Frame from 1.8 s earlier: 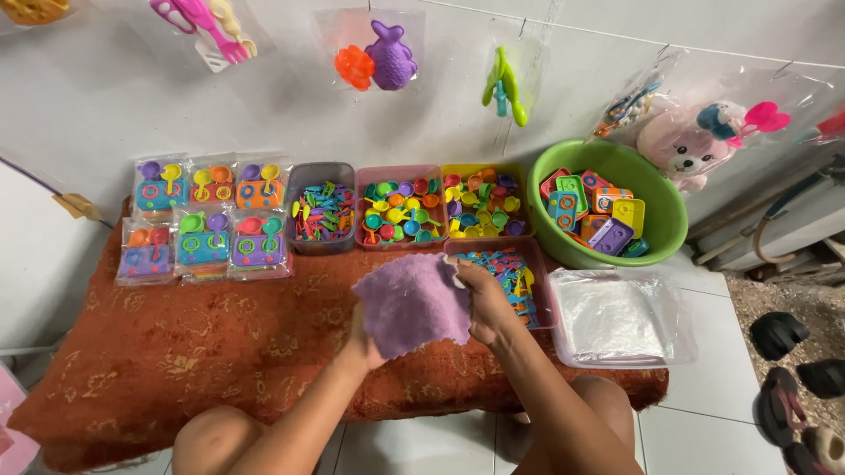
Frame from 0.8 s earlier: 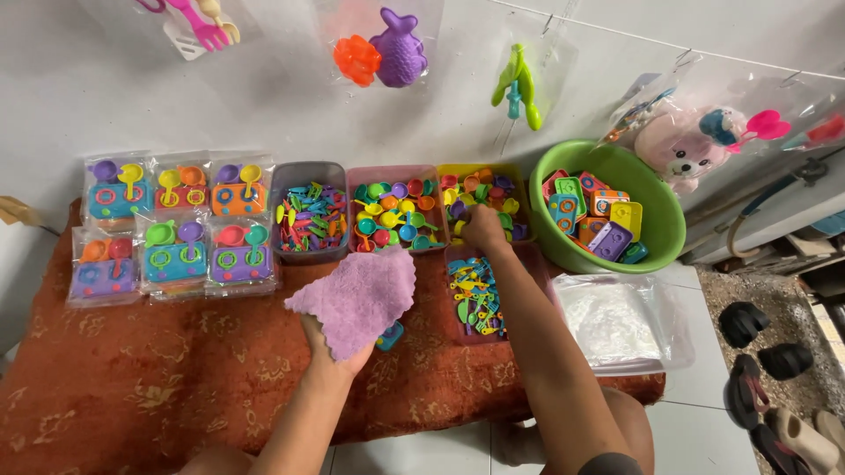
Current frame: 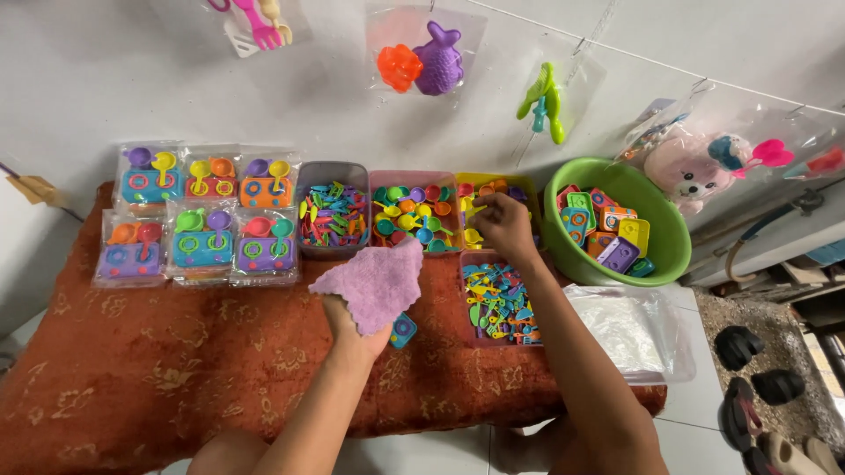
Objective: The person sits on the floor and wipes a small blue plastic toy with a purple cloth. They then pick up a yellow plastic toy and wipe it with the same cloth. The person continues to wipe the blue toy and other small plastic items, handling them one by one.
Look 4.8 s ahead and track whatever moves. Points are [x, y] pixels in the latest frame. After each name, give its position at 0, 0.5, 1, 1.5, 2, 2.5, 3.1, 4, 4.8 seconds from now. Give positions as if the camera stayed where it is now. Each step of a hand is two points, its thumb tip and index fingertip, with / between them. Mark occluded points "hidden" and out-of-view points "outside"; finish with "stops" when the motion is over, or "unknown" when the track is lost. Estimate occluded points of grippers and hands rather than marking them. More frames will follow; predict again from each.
purple and grey cloth: [372, 284] [409, 289] [413, 283] [437, 287] [418, 278] [420, 286] stops
small yellow toy pot: [471, 208] [414, 287] hidden hidden hidden hidden hidden hidden hidden
left hand: [399, 260]/[410, 254] [388, 265]/[401, 264] [411, 277]/[414, 259] [428, 277]/[425, 266] [404, 272]/[404, 262] [416, 275]/[411, 271] [410, 274]/[408, 283] [412, 282]/[421, 292] [411, 279]/[414, 283]
right hand: [478, 220]/[473, 204] [438, 278]/[468, 251] [420, 312]/[419, 307] [429, 304]/[428, 283] [448, 297]/[437, 291] [434, 294]/[432, 291] [421, 291]/[425, 304] [426, 299]/[423, 299] [434, 274]/[430, 290]

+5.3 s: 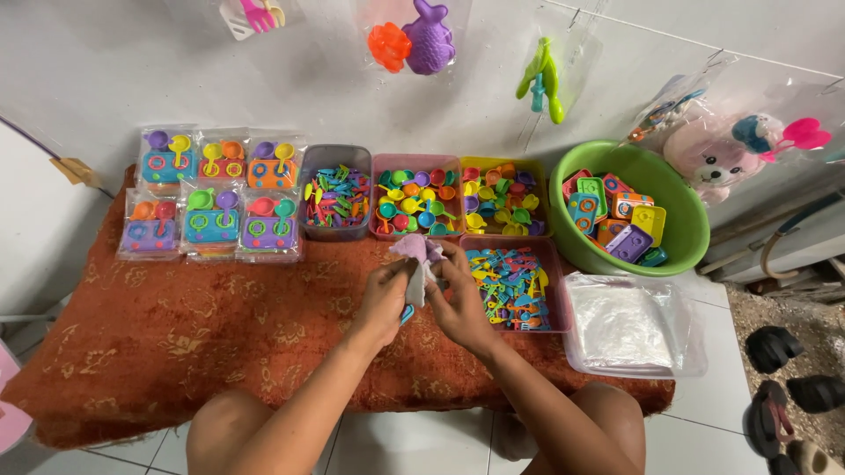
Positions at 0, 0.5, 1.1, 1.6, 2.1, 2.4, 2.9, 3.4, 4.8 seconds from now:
left hand: [415, 259]/[420, 273] [424, 267]/[431, 257] [414, 261]/[416, 256] [424, 264]/[427, 263] [414, 259]/[415, 261] [418, 252]/[418, 260] [410, 256]/[412, 266] [417, 253]/[413, 255] [416, 254]/[404, 249]
right hand: [425, 277]/[428, 287] [436, 266]/[432, 275] [431, 267]/[428, 278] [433, 266]/[431, 274] [427, 277]/[422, 284] [430, 266]/[422, 269] [427, 286]/[431, 282] [441, 258]/[427, 251] unknown

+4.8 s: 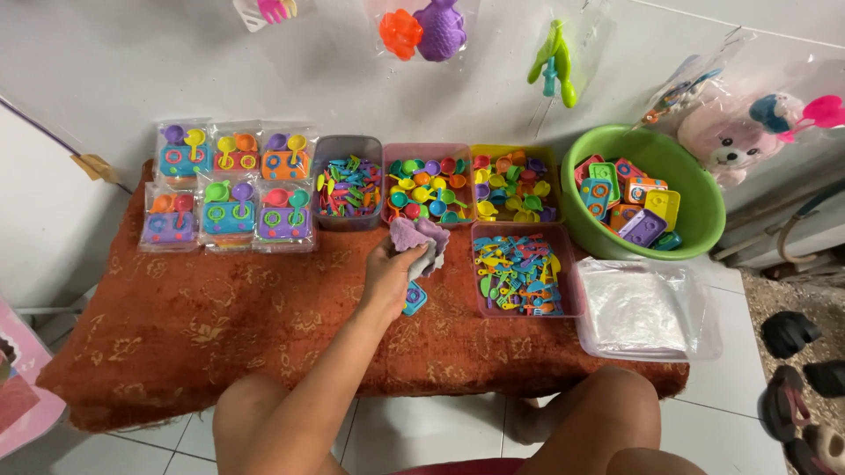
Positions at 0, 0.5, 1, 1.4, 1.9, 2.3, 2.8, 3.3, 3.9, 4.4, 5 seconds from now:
purple and grey cloth: [419, 244] [427, 250] [432, 244] [425, 248] [437, 249] [441, 254] [446, 259] [449, 257] [455, 258] [457, 257] [446, 252]
small yellow toy pot: hidden hidden hidden [426, 245] [427, 249] hidden hidden hidden [459, 250] hidden hidden
left hand: [426, 246]/[415, 241] [431, 246]/[415, 237] [418, 236]/[424, 232] [423, 245]/[423, 250] [423, 242]/[418, 256] [433, 263]/[437, 277] [433, 262]/[443, 263] [437, 263]/[441, 258] [452, 270]/[452, 254] [452, 260]/[461, 266] [433, 269]/[441, 268]

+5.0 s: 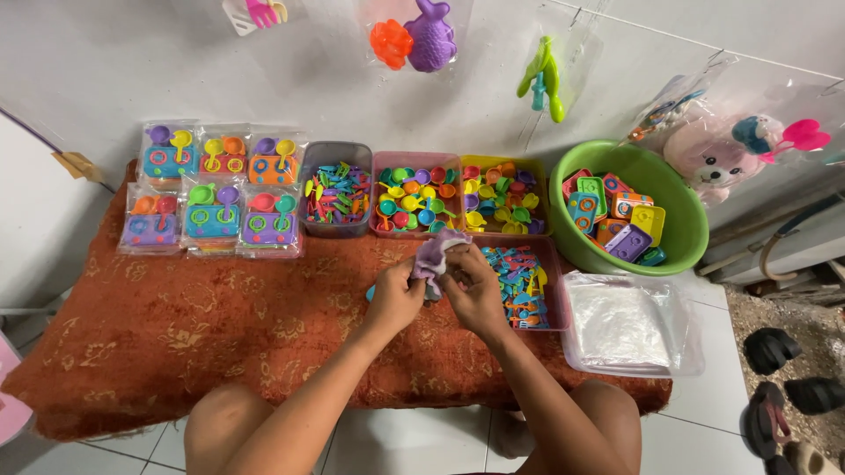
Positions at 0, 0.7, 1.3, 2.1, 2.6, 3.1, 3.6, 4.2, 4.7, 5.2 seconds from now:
purple and grey cloth: [437, 259] [426, 259] [438, 261] [438, 265] [437, 267] [422, 258] [428, 264] [416, 264] [426, 266] [425, 265]
left hand: [423, 275]/[432, 274] [422, 267]/[422, 266] [433, 265]/[435, 263] [440, 268]/[440, 270] [441, 268]/[434, 282] [415, 249]/[416, 257] [428, 269]/[430, 261] [415, 267]/[414, 263] stops
right hand: [441, 272]/[437, 264] [433, 276]/[429, 259] [447, 265]/[447, 255] [452, 264]/[447, 267] [456, 275]/[461, 278] [433, 269]/[437, 277] [440, 269]/[446, 282] [437, 280]/[419, 254] [433, 273]/[426, 266] [428, 272]/[430, 271]

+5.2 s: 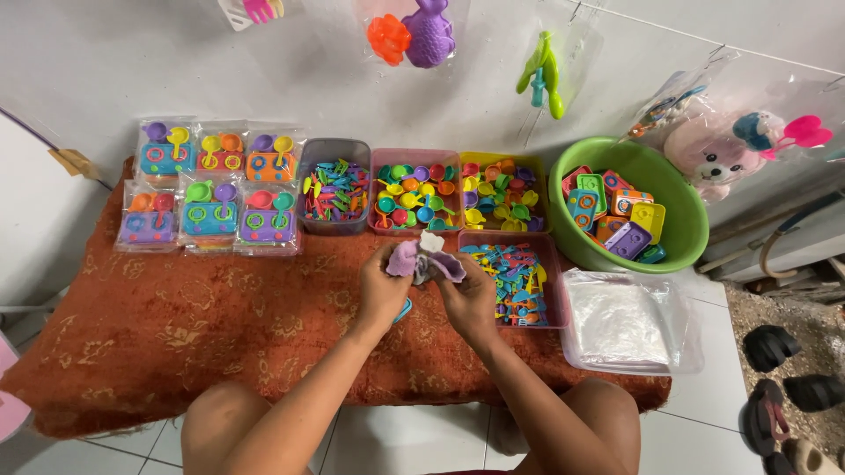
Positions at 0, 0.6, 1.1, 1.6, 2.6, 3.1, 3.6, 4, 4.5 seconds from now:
small yellow toy pot: hidden [431, 255] [423, 251] [433, 270] [445, 260] [450, 255] [439, 253] [429, 251] [416, 249]
left hand: [412, 263]/[415, 252] [417, 266]/[418, 252] [414, 259]/[414, 251] [424, 267]/[424, 250] [426, 273]/[434, 257] [407, 251]/[419, 250] [439, 265]/[438, 265] [441, 267]/[438, 262] [402, 232]/[413, 241]
right hand: [428, 267]/[429, 266] [428, 273]/[419, 264] [427, 271]/[451, 233] [427, 273]/[433, 270] [441, 262]/[440, 270] [446, 261]/[461, 243] [431, 271]/[440, 251] [437, 283]/[447, 240] [445, 250]/[447, 267]

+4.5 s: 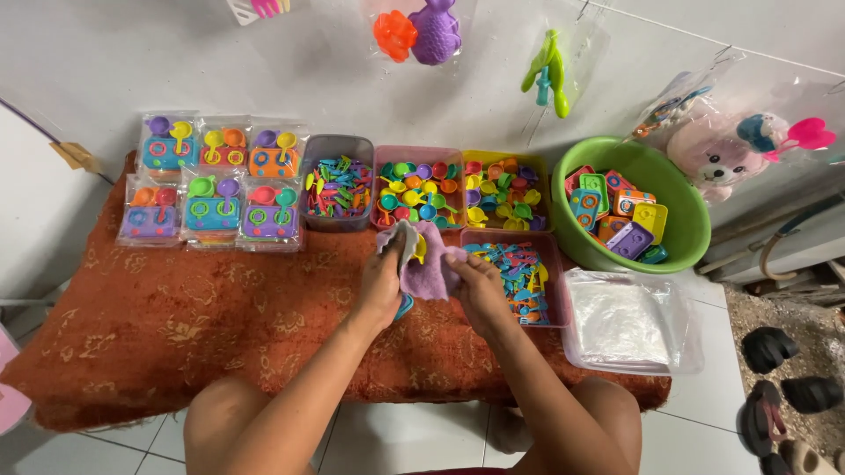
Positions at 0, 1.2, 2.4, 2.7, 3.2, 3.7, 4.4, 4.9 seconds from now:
purple and grey cloth: [420, 261] [428, 267] [425, 264] [426, 266] [424, 262] [425, 267] [416, 264] [374, 223]
small yellow toy pot: [419, 248] hidden hidden hidden hidden [439, 254] [444, 247] [414, 284]
left hand: [404, 231]/[415, 240] [431, 250]/[426, 248] [431, 247]/[424, 256] [434, 248]/[428, 260] [433, 247]/[424, 256] [423, 253]/[427, 267] [404, 239]/[410, 239] [372, 224]/[360, 210]
right hand: [447, 250]/[449, 266] [434, 279]/[429, 269] [434, 274]/[432, 260] [430, 274]/[433, 270] [424, 276]/[446, 261] [439, 266]/[440, 246] [463, 248]/[463, 250] [434, 277]/[434, 270]

